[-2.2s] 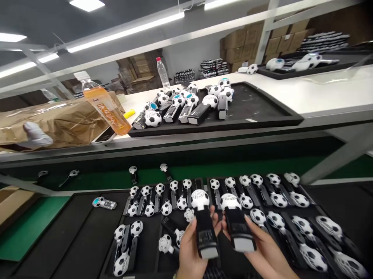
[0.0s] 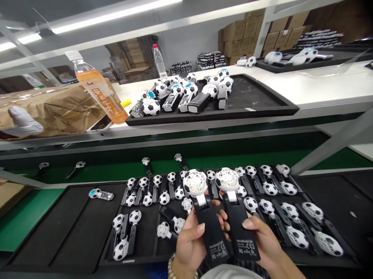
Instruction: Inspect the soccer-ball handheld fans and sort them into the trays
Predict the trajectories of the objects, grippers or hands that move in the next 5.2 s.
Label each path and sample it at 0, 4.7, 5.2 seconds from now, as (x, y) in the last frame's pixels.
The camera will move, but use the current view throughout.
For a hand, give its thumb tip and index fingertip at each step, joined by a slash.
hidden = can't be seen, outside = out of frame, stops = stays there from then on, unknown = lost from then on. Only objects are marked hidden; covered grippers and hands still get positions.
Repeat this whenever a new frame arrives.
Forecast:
soccer-ball handheld fan: hidden (228, 174) (243, 201)
right hand: (239, 221)/(224, 215) (229, 167)/(221, 180) (244, 189)/(228, 189)

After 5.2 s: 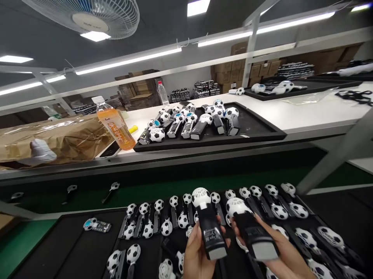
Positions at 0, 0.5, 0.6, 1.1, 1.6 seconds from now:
soccer-ball handheld fan: (251, 229) (234, 221) (234, 219) (240, 221) (237, 230)
left hand: (201, 227)/(208, 218) (196, 222)/(209, 213) (197, 220)/(208, 211) (209, 229)/(218, 218) (216, 240)/(209, 222)
right hand: (250, 216)/(235, 216) (239, 216)/(228, 211) (239, 214)/(226, 209) (241, 209)/(223, 220) (242, 255)/(234, 231)

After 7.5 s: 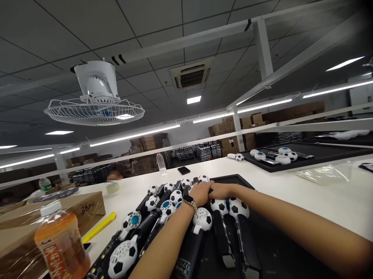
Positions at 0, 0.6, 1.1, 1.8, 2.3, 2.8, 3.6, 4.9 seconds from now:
soccer-ball handheld fan: (223, 230) (232, 176) hidden hidden hidden hidden hidden hidden
soccer-ball handheld fan: (244, 232) (244, 232) (244, 232) (239, 192) (225, 183) hidden hidden hidden
soccer-ball handheld fan: (194, 242) (194, 242) (194, 242) (194, 242) (194, 242) (196, 246) (233, 241) hidden
soccer-ball handheld fan with blue center: hidden hidden hidden (179, 210) (179, 210) (179, 210) (179, 210) (176, 237)
left hand: (212, 192)/(210, 185) (213, 192)/(210, 187) (218, 197)/(219, 182) (218, 196)/(219, 186) (216, 194)/(218, 185) unknown

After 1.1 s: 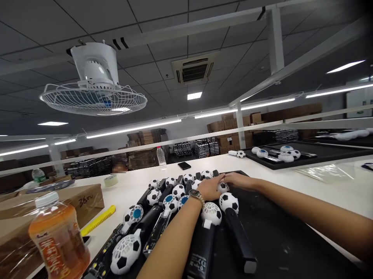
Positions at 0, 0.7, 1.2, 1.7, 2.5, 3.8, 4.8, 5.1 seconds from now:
soccer-ball handheld fan: (237, 229) (246, 187) (229, 178) hidden hidden hidden hidden hidden
soccer-ball handheld fan: (205, 238) (205, 238) (205, 238) (207, 242) (248, 237) hidden hidden hidden
soccer-ball handheld fan with blue center: hidden (184, 205) (184, 205) (184, 205) (184, 205) (182, 230) (182, 212) (172, 194)
right hand: (221, 183)/(219, 185) (244, 180)/(238, 175) (231, 190)/(222, 177) (230, 234)/(212, 215) (274, 237)/(258, 221) outside/(180, 268) (169, 225)/(165, 205) (154, 197)/(157, 180)

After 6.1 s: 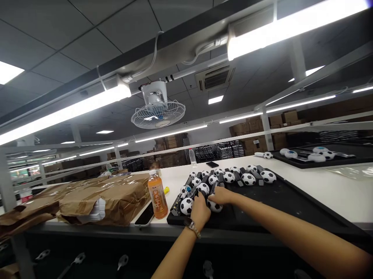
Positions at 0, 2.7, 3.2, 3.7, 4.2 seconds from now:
right hand: (207, 198)/(210, 197) outside outside outside outside

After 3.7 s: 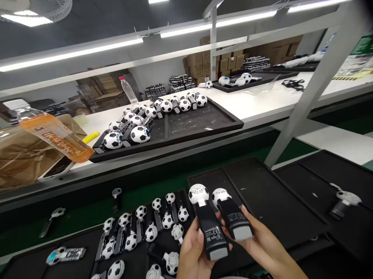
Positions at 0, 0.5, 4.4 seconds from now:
soccer-ball handheld fan: (207, 221) (214, 217) hidden
soccer-ball handheld fan: (231, 215) (232, 205) hidden
left hand: (203, 228)/(208, 213) (215, 234)/(214, 207) (158, 241)/(165, 234)
right hand: (240, 206)/(224, 210) (237, 216)/(225, 208) (221, 224)/(218, 213)

